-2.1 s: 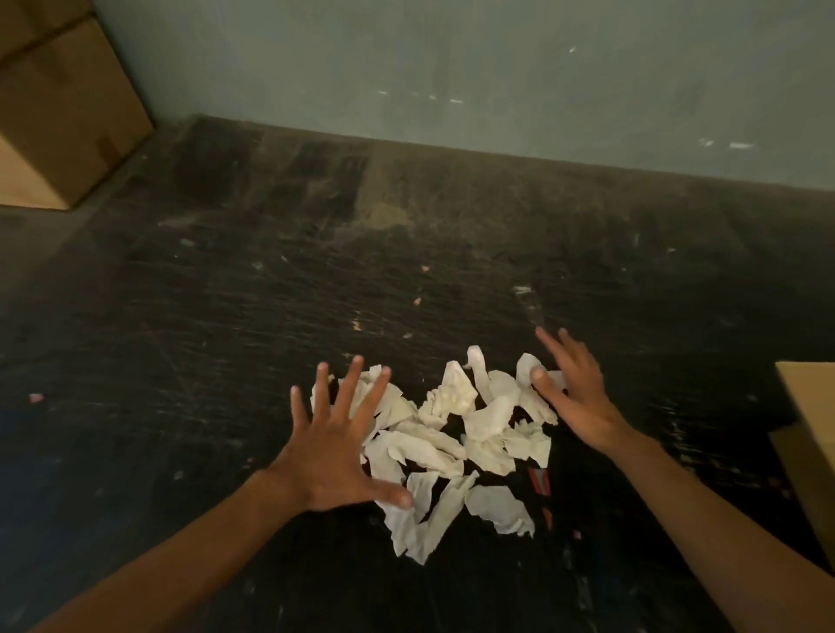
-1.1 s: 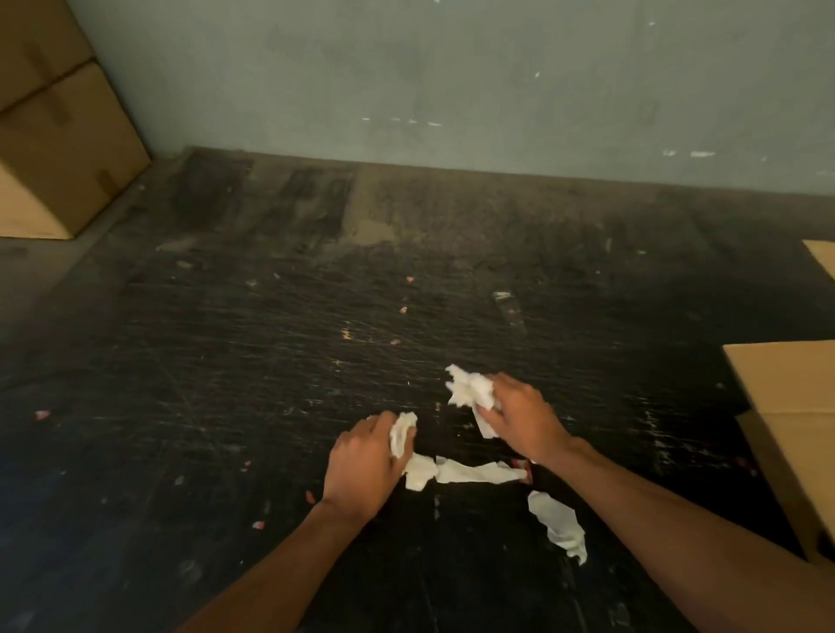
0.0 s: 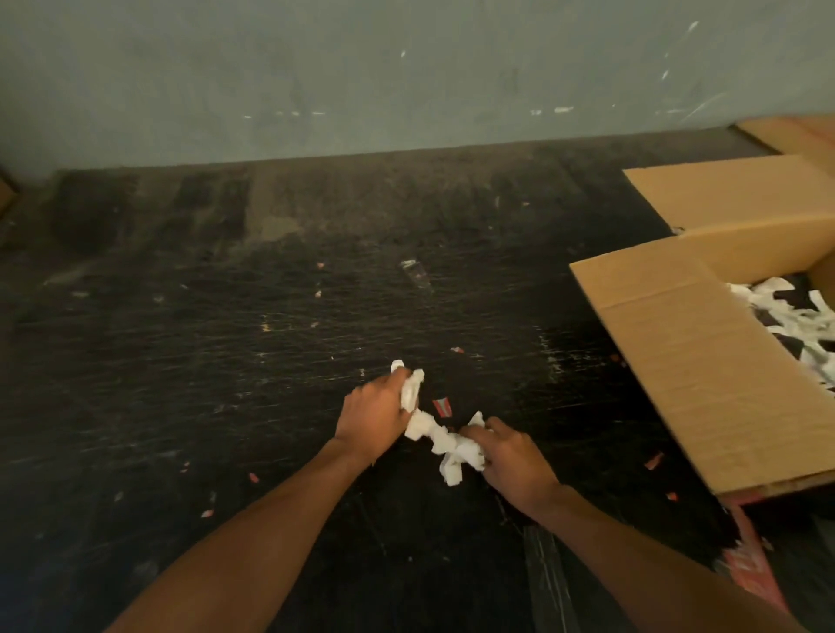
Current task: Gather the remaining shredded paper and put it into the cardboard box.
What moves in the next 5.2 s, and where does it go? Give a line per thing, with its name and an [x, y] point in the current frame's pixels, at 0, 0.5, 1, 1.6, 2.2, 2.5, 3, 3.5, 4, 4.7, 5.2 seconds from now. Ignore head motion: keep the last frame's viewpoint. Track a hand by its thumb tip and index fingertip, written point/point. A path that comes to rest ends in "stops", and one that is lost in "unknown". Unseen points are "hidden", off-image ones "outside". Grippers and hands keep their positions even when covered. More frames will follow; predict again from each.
bunch of white shredded paper: [411, 395] [415, 404] [418, 402] [638, 304] outside outside [789, 293] hidden hidden hidden hidden
bunch of white shredded paper: [462, 452] [505, 422] [526, 413] outside outside outside outside hidden hidden hidden hidden
left hand: [413, 400]/[410, 368] [413, 401]/[407, 375] [421, 384]/[407, 378] [640, 269]/[626, 286] outside outside outside/[789, 281] outside/[817, 322] outside/[767, 327] outside/[797, 306] outside/[792, 343]
right hand: [479, 459]/[458, 422] [504, 438]/[502, 415] [519, 426]/[516, 405] outside outside outside outside outside [759, 316]/[727, 299] outside outside

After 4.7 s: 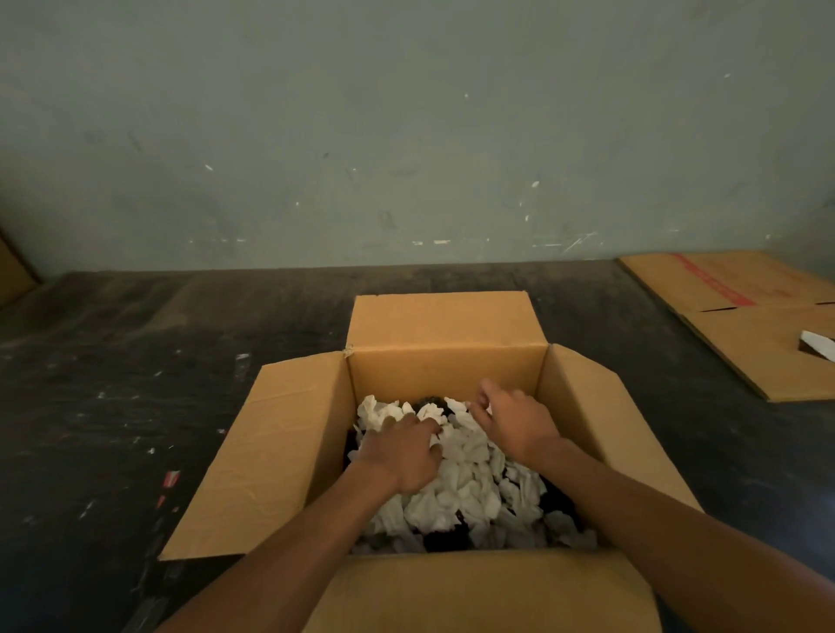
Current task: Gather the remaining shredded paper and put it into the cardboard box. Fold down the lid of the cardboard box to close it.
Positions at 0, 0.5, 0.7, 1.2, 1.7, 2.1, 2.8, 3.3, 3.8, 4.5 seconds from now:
cardboard box with red print: [450, 476] [450, 476] [450, 476] [453, 495] [456, 505] [454, 516] [457, 511] [462, 520] [462, 546] [459, 505]
left hand: [442, 442]/[435, 421] [435, 482]/[431, 456] [397, 425]/[395, 414] [339, 437]/[317, 387] [335, 430]/[319, 387] [316, 424]/[305, 406] [216, 447]/[175, 421] [429, 491]/[427, 471] [283, 584]/[344, 506] [331, 515]/[274, 435]
right hand: [468, 400]/[484, 407] [488, 434]/[493, 445] [535, 384]/[533, 385] [649, 484]/[658, 509] [719, 429]/[729, 398] [505, 437]/[512, 383] [459, 495]/[469, 479] [480, 507]/[477, 490] [664, 610]/[586, 544] [608, 506]/[629, 441]

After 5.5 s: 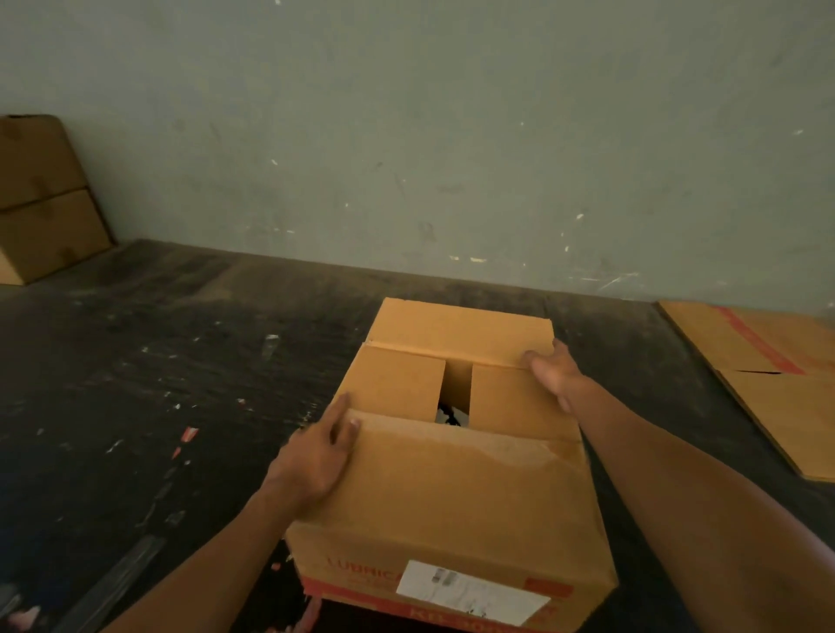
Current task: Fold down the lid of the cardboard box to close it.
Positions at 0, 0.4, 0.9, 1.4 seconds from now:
cardboard box with red print: [454, 463] [452, 451] [448, 489] [445, 494]
left hand: [356, 416]/[341, 387] [355, 415]/[331, 382] [355, 416]/[332, 367] [350, 421]/[345, 391]
right hand: [527, 347]/[555, 340] [593, 319]/[568, 330] [563, 424]/[550, 408] [540, 435]/[552, 408]

